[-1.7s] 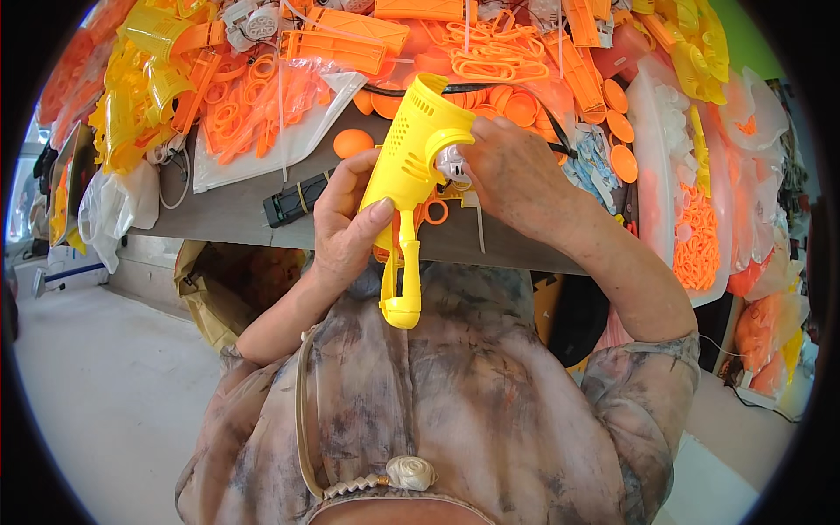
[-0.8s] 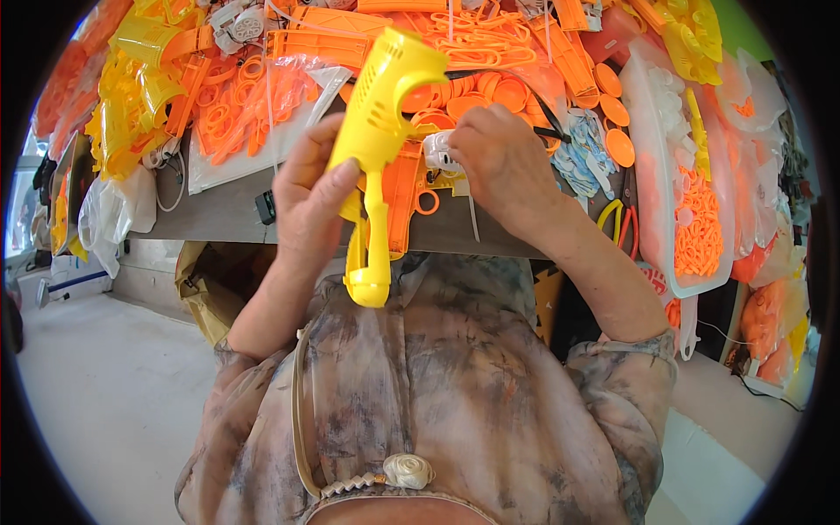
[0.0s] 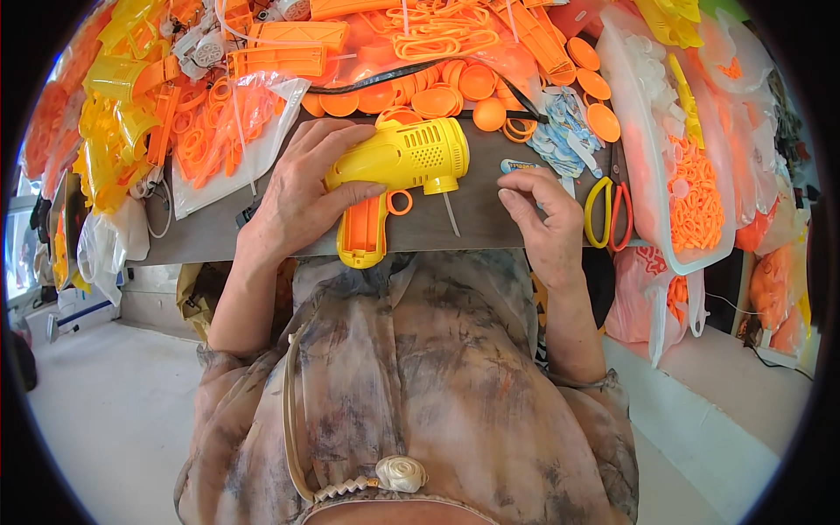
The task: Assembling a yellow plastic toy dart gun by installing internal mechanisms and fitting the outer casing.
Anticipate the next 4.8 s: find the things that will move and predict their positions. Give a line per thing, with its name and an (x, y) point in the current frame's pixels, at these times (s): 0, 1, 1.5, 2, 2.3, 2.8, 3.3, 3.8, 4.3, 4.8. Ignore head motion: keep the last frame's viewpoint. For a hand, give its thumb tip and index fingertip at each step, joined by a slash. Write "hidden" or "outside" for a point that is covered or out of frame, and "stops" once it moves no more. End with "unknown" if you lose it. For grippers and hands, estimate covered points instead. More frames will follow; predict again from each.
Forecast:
yellow toy gun casing half: (400, 155) (392, 173) (381, 231) (406, 216) (390, 199) (398, 201) (419, 232) (404, 333) (416, 329) (417, 334)
yellow toy gun body with mechanism and orange trigger: (383, 197) (386, 216) (400, 280) (410, 269) (391, 257) (402, 254) (413, 279) (404, 364) (419, 360) (421, 363)
left hand: (377, 190)/(369, 129) (373, 208)/(353, 138) (375, 309)/(379, 208) (375, 266)/(380, 169) (384, 291)/(334, 144) (392, 253)/(348, 151) (404, 274)/(397, 167) (392, 354)/(430, 284) (399, 356)/(422, 288) (401, 358)/(424, 285)
right hand: (504, 195)/(504, 185) (437, 204)/(472, 141) (445, 318)/(487, 150) (411, 300)/(439, 166) (409, 300)/(479, 153) (399, 289)/(473, 158) (392, 312)/(460, 177) (467, 344)/(423, 322) (463, 315)/(430, 302) (462, 316)/(429, 305)

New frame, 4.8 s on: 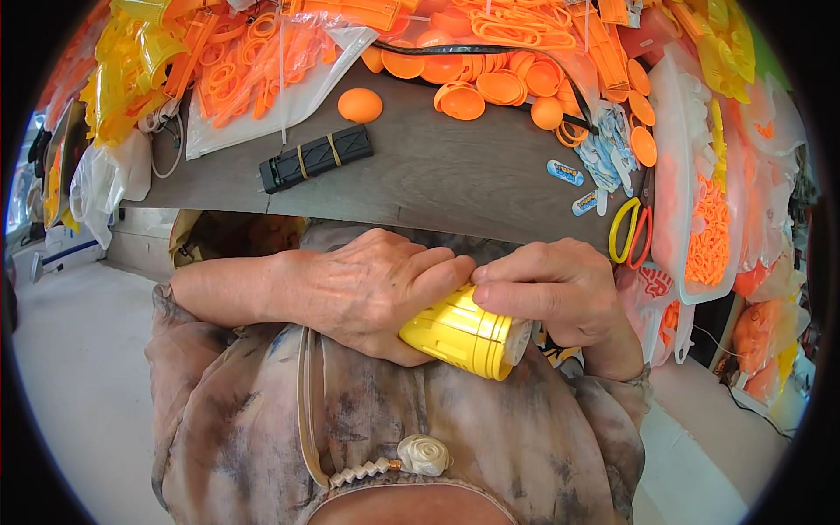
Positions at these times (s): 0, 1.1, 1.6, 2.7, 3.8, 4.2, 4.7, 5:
yellow toy gun casing half: (454, 322) (475, 174) (310, 115) (352, 141) (272, 152) (279, 128) (299, 56) (307, 62)
yellow toy gun body with mechanism and orange trigger: (449, 352) (485, 208) (363, 123) (391, 150) (329, 137) (341, 115) (354, 43) (362, 53)
left hand: (423, 342)/(467, 272) (475, 215)/(488, 92) (335, 162)/(355, 70) (333, 183)/(381, 105) (252, 263)/(360, 76) (276, 193)/(361, 66) (253, 34)/(341, 1) (267, 62)/(335, 24)
right hand: (508, 310)/(481, 295) (510, 212)/(552, 213) (555, 200)/(599, 128) (437, 183)/(435, 167) (439, 295)/(455, 186) (465, 278)/(473, 165) (554, 128)/(465, 71) (346, 168)/(383, 72)

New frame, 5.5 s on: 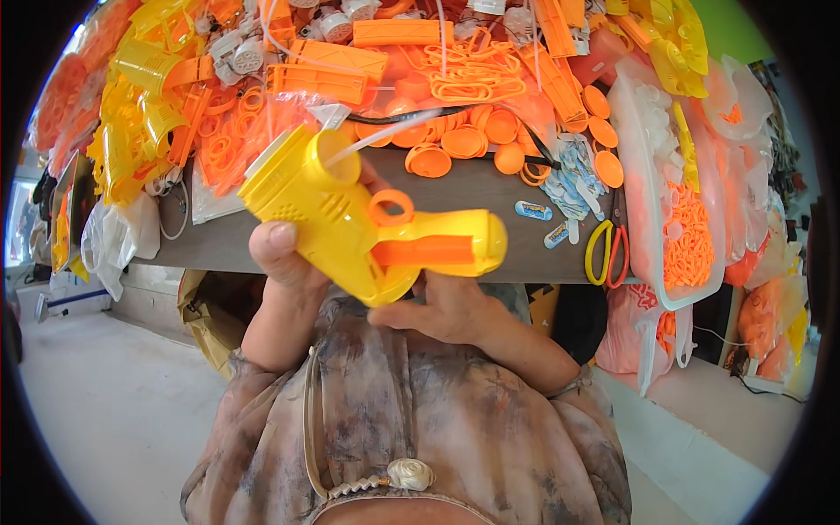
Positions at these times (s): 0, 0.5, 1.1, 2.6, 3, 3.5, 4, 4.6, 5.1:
yellow toy gun casing half: (319, 226) (334, 259) (339, 240) (348, 229) (338, 252) (338, 274) (341, 294) (353, 271) (357, 266)
yellow toy gun body with mechanism and orange trigger: (357, 217) (368, 251) (365, 235) (375, 221) (369, 240) (363, 264) (361, 279) (374, 269) (377, 263)
orange dome cap: (509, 157) (509, 157) (505, 162) (484, 243) (483, 271) (456, 297) (438, 300) (446, 291) (450, 285)
left hand: (260, 234)/(344, 151) (301, 280)/(344, 187) (312, 224)/(338, 166) (317, 199)/(356, 155) (310, 250)/(356, 174) (311, 271)/(349, 194) (330, 284)/(349, 222) (345, 277)/(365, 218) (343, 268)/(368, 211)
right hand: (380, 315)/(383, 244) (459, 305)/(445, 258) (516, 171)/(510, 146) (476, 271)/(480, 215) (495, 282)/(475, 238) (458, 315)/(441, 276) (428, 200)/(427, 179) (475, 145)/(479, 133) (477, 129)/(484, 106)

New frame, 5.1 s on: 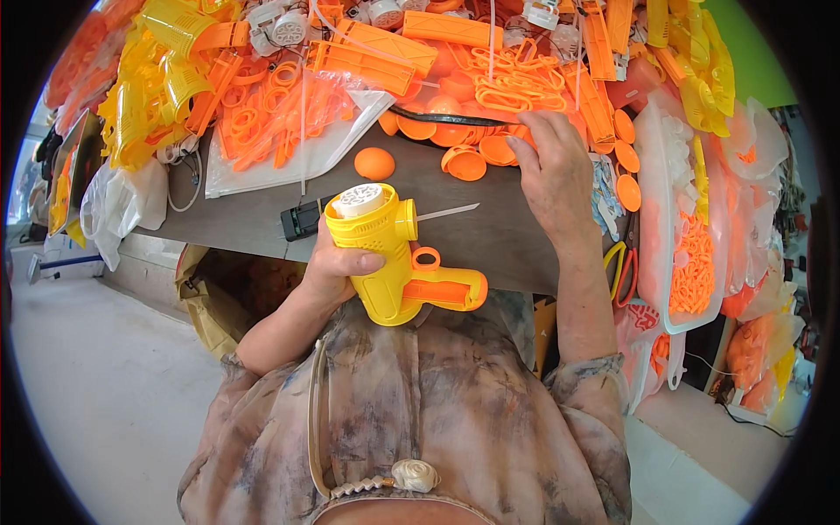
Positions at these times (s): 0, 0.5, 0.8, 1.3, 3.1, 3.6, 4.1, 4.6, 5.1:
yellow toy gun casing half: (383, 260) (386, 272) (387, 271) (371, 263) (387, 392) (399, 257) stops
yellow toy gun body with mechanism and orange trigger: (404, 260) (408, 273) (408, 274) (393, 259) (394, 342) (422, 257) stops
orange dome cap: (482, 290) (477, 307) (476, 310) (476, 300) hidden (489, 302) (490, 305) stops
small orange ring: hidden hidden hidden (421, 88) (454, 339) (439, 223) stops
left hand: (371, 262)/(398, 205) (377, 284)/(403, 219) (379, 287)/(405, 224) (354, 267)/(388, 200) (423, 379)/(430, 282) (403, 267)/(421, 204) (391, 241)/(415, 190) (392, 257)/(419, 198) (392, 262)/(419, 202)
right hand: (516, 138)/(526, 117) (295, 99)/(287, 97) (284, 113)/(282, 108) (414, 107)/(399, 54) (466, 337)/(481, 322) (553, 156)/(558, 148) (568, 166)/(576, 159) (670, 176)/(675, 174) (461, 23)/(454, 18)

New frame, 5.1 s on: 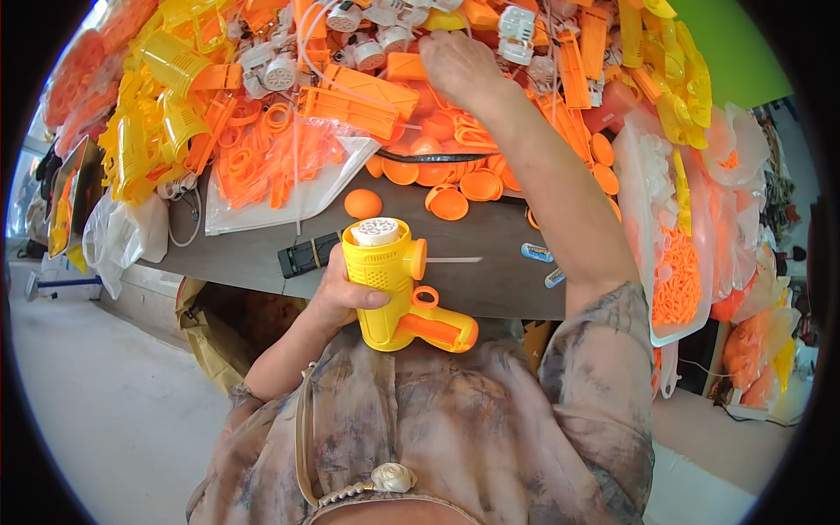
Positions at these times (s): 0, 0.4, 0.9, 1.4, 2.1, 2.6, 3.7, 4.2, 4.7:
yellow toy gun casing half: (385, 289) (385, 288) (385, 288) (389, 283) (412, 285) (404, 280) (406, 333) (410, 343) (437, 322)
yellow toy gun body with mechanism and orange trigger: (406, 291) (406, 291) (407, 291) (412, 292) (431, 300) (427, 300) (426, 351) (428, 366) (455, 345)
orange dome cap: (472, 336) (472, 336) (472, 336) (473, 341) (469, 357) (469, 362) (473, 394) (479, 388) (485, 381)
small orange ring: (417, 259) (420, 260) (423, 261) (435, 255) (476, 280) (467, 273) (462, 313) (462, 329) (490, 324)
large orange muzzle ring: hidden hidden (450, 45) (475, 90) (444, 229) (429, 224) (429, 286) (431, 307) (469, 272)
right hand: (437, 62)/(431, 57) (445, 70)/(438, 58) (474, 65)/(461, 43) (485, 113)/(478, 105) (484, 251)/(473, 229) (451, 255)/(430, 221) (430, 338)/(426, 271) (428, 344)/(443, 300) (470, 308)/(455, 234)

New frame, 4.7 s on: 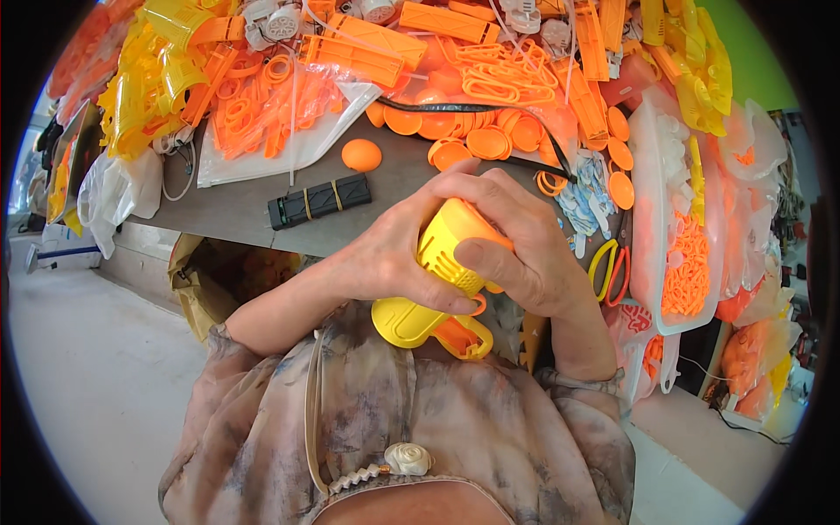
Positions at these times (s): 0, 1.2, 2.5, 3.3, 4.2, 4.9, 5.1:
yellow toy gun casing half: (436, 280) (442, 232) (404, 252) (427, 244) (432, 182) stops
yellow toy gun body with mechanism and orange trigger: (454, 307) (435, 266) (406, 284) (418, 274) (416, 212) stops
orange dome cap: (484, 352) (380, 331) (385, 337) (385, 316) (369, 269) stops
small orange ring: (495, 286) (487, 279) (466, 283) (458, 277) (460, 222) stops
large orange muzzle ring: (475, 226) (532, 229) (488, 228) (483, 235) (487, 190) stops
small orange sight piece: hidden hidden (398, 203) (424, 212) (435, 151) stops
round orange disc cap: hidden hidden hidden hidden hidden (529, 36) (482, 45)
left hand: (462, 306)/(478, 170) (300, 163)/(298, 150) (389, 219)/(399, 200) (413, 279)/(427, 193) (411, 216)/(426, 148) stops
right hand: (475, 260)/(462, 184) (532, 230)/(509, 199) (478, 243)/(470, 187) (484, 230)/(474, 203) (600, 112)/(599, 101) (543, 64)/(543, 48) (521, 66)/(514, 51)

